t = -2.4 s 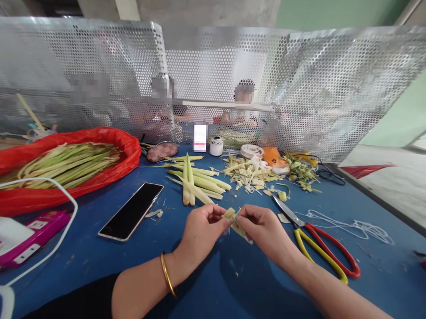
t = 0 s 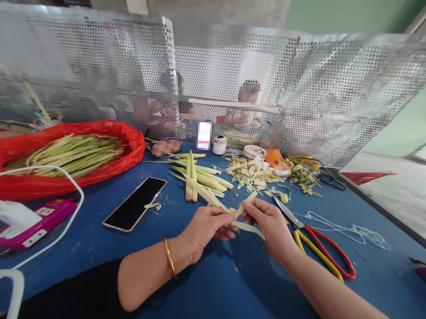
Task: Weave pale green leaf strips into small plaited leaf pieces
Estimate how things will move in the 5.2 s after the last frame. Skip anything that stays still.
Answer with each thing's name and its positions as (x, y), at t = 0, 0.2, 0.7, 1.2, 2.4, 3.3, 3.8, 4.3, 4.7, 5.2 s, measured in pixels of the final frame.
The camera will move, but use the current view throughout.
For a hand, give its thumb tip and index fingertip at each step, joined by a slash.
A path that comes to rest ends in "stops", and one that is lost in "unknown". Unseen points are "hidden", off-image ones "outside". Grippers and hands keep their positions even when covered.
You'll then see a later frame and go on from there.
pale green plaited leaf piece with loose strips: (235, 217) (228, 206) (229, 206) (224, 206) (232, 213) (233, 222) (233, 210) (233, 206) (230, 207) (237, 173)
left hand: (237, 216)/(237, 223) (230, 201)/(230, 208) (233, 202)/(228, 211) (229, 198)/(227, 200) (240, 215)/(237, 218) (242, 230)/(233, 245) (240, 219)/(244, 227) (243, 198)/(245, 216) (247, 211)/(239, 225) (245, 161)/(245, 168)
right hand: (244, 199)/(244, 210) (247, 198)/(244, 200) (225, 219)/(227, 222) (220, 237)/(229, 249) (240, 201)/(236, 209) (232, 214)/(236, 224) (233, 199)/(237, 206) (225, 180)/(234, 189) (227, 186)/(230, 195) (232, 195)/(231, 194)

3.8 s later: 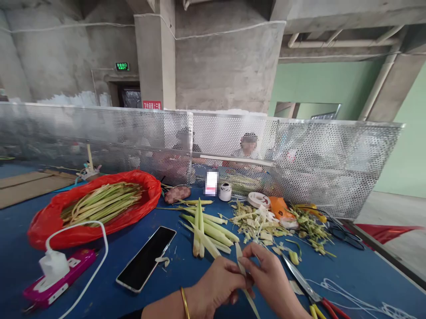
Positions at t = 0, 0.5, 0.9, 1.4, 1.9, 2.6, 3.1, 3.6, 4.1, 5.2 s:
pale green plaited leaf piece with loose strips: (242, 269) (241, 266) (238, 267) (243, 229) (250, 241) (243, 235) (247, 242) (253, 247) (258, 253) (258, 257)
left hand: (249, 282)/(254, 292) (249, 258)/(253, 278) (254, 272)/(248, 288) (248, 220)/(250, 225) (261, 247)/(258, 238) (250, 233)/(249, 228) (259, 245)/(257, 243) (262, 247)/(264, 260) (263, 256)/(262, 280) (260, 254)/(270, 269)
right hand: (242, 256)/(246, 265) (233, 237)/(241, 247) (235, 243)/(238, 252) (240, 252)/(239, 251) (243, 249)/(239, 263) (244, 252)/(246, 268) (256, 240)/(257, 250) (258, 233)/(260, 251) (256, 237)/(260, 253) (261, 233)/(264, 248)

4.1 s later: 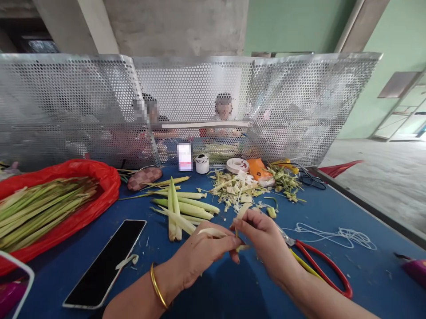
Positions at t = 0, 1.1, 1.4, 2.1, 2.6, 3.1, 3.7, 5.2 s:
pale green plaited leaf piece with loose strips: (235, 233) (235, 236) (237, 236) (224, 224) (223, 224) (226, 236) (233, 237) (223, 214)
left hand: (241, 237)/(241, 262) (238, 232)/(249, 244) (242, 230)/(244, 243) (233, 223)/(230, 230) (231, 221)/(227, 227) (246, 245)/(241, 266) (243, 232)/(243, 248) (226, 214)/(225, 211)
right hand: (232, 217)/(237, 231) (237, 209)/(241, 224) (236, 210)/(241, 223) (234, 224)/(236, 233) (238, 224)/(243, 234) (228, 229)/(230, 235) (239, 218)/(235, 220) (235, 220)/(232, 219)

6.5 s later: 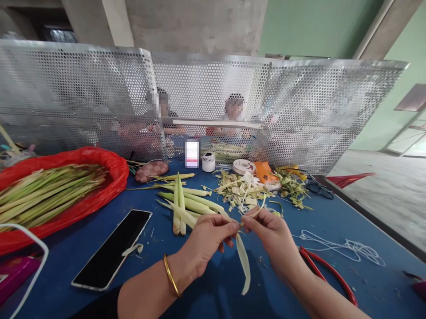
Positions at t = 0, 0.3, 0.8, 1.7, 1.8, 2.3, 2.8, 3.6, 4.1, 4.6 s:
pale green plaited leaf piece with loose strips: (238, 228) (239, 232) (239, 238) (229, 213) (230, 213) (232, 221) (222, 212) (236, 226) (229, 214) (235, 211)
left hand: (243, 222)/(239, 234) (246, 229)/(244, 237) (247, 240)/(243, 250) (228, 208)/(234, 209) (231, 212)/(235, 211) (240, 221)/(237, 219) (230, 210)/(227, 211) (239, 215)/(242, 225) (228, 205)/(235, 214) (221, 204)/(235, 210)
right hand: (242, 215)/(247, 229) (245, 211)/(248, 212) (239, 225)/(236, 232) (233, 235)/(231, 243) (222, 241)/(220, 245) (224, 237)/(230, 257) (238, 224)/(240, 234) (240, 212)/(243, 222) (234, 216)/(235, 216) (240, 215)/(237, 221)

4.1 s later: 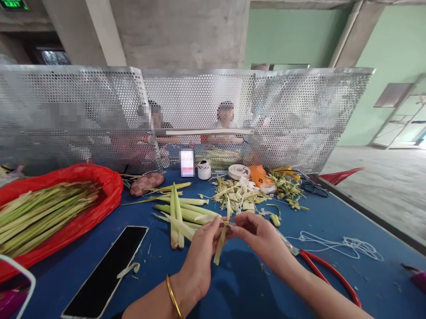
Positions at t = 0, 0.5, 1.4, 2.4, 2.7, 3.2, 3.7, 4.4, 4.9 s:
pale green plaited leaf piece with loose strips: (226, 223) (232, 220) (228, 228) (223, 232) (221, 230) (226, 236) (226, 239) (232, 231) (230, 226)
left hand: (225, 214)/(232, 222) (218, 213)/(232, 218) (232, 223)/(233, 228) (229, 220)/(232, 229) (223, 216)/(226, 220) (231, 225)/(233, 229) (238, 234)/(237, 235) (234, 225)/(237, 231) (234, 225)/(230, 222)
right hand: (232, 225)/(233, 224) (238, 222)/(236, 229) (242, 218)/(242, 224) (235, 262)/(222, 250) (233, 268)/(221, 256) (228, 272)/(213, 259) (233, 257)/(220, 255) (237, 226)/(242, 237) (235, 224)/(236, 232)

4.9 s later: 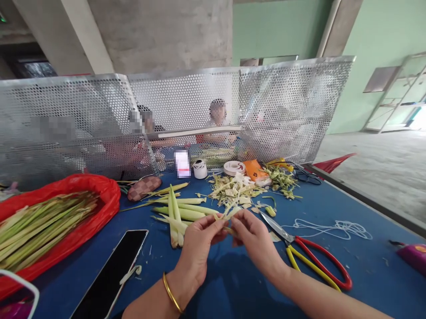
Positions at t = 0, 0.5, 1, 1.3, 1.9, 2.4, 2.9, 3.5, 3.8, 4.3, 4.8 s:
pale green plaited leaf piece with loose strips: (226, 221) (221, 223) (232, 224) (230, 224) (228, 221) (227, 223) (228, 222) (228, 226) (228, 225) (231, 227) (233, 234)
left hand: (228, 219)/(225, 217) (226, 220)/(222, 219) (236, 228)/(238, 225) (239, 232)/(238, 226) (228, 220)/(225, 221) (227, 219)/(223, 221) (229, 222)/(227, 223) (230, 223)/(229, 224) (229, 222)/(227, 223) (230, 227)/(230, 224) (234, 235)/(238, 236)
right hand: (230, 218)/(232, 226) (229, 234)/(213, 236) (237, 216)/(242, 230) (235, 219)/(243, 230) (237, 220)/(237, 220) (232, 224)/(228, 224) (233, 217)/(231, 222) (234, 217)/(237, 227) (233, 223)/(240, 236) (235, 225)/(239, 237) (236, 224)/(234, 229)

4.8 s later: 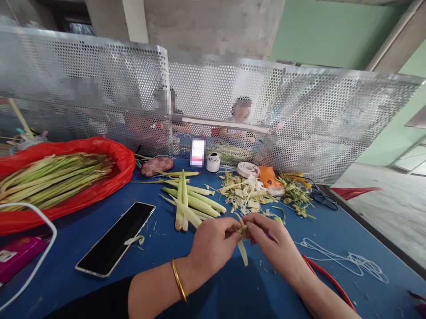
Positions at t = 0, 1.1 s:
pale green plaited leaf piece with loose strips: (242, 232) (247, 257)
left hand: (243, 234)/(246, 236) (262, 256)/(248, 267)

